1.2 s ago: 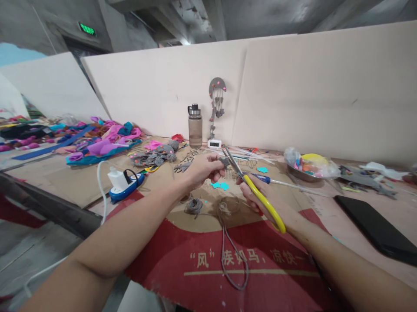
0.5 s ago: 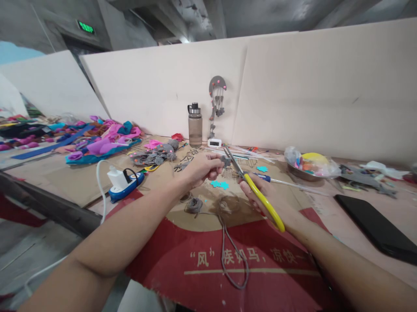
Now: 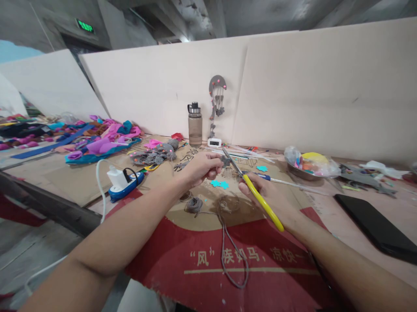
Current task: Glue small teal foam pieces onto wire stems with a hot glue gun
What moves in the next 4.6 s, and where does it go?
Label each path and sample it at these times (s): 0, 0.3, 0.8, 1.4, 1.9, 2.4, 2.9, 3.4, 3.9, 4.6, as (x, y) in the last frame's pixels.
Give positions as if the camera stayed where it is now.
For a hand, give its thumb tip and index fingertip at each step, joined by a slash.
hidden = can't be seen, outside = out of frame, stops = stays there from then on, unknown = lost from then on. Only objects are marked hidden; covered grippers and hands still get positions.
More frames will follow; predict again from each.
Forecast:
yellow-handled scissors: (250, 185) (250, 184) (250, 183) (255, 177) (251, 184) (249, 185) (249, 185) (254, 182) (267, 179) (283, 179)
left hand: (223, 167)/(218, 166) (224, 166)/(217, 167) (223, 166)/(217, 166) (226, 168)/(219, 171) (223, 166)/(224, 167) (222, 166)/(224, 168) (221, 166)/(224, 168) (224, 165)/(223, 168) (222, 166)/(224, 160) (218, 159)/(217, 158)
right hand: (237, 187)/(243, 191) (237, 187)/(243, 190) (236, 186)/(246, 189) (240, 181)/(243, 177) (239, 184)/(238, 189) (236, 188)/(241, 192) (236, 187)/(242, 193) (239, 182)/(246, 190) (257, 174)/(259, 173) (286, 179)/(289, 176)

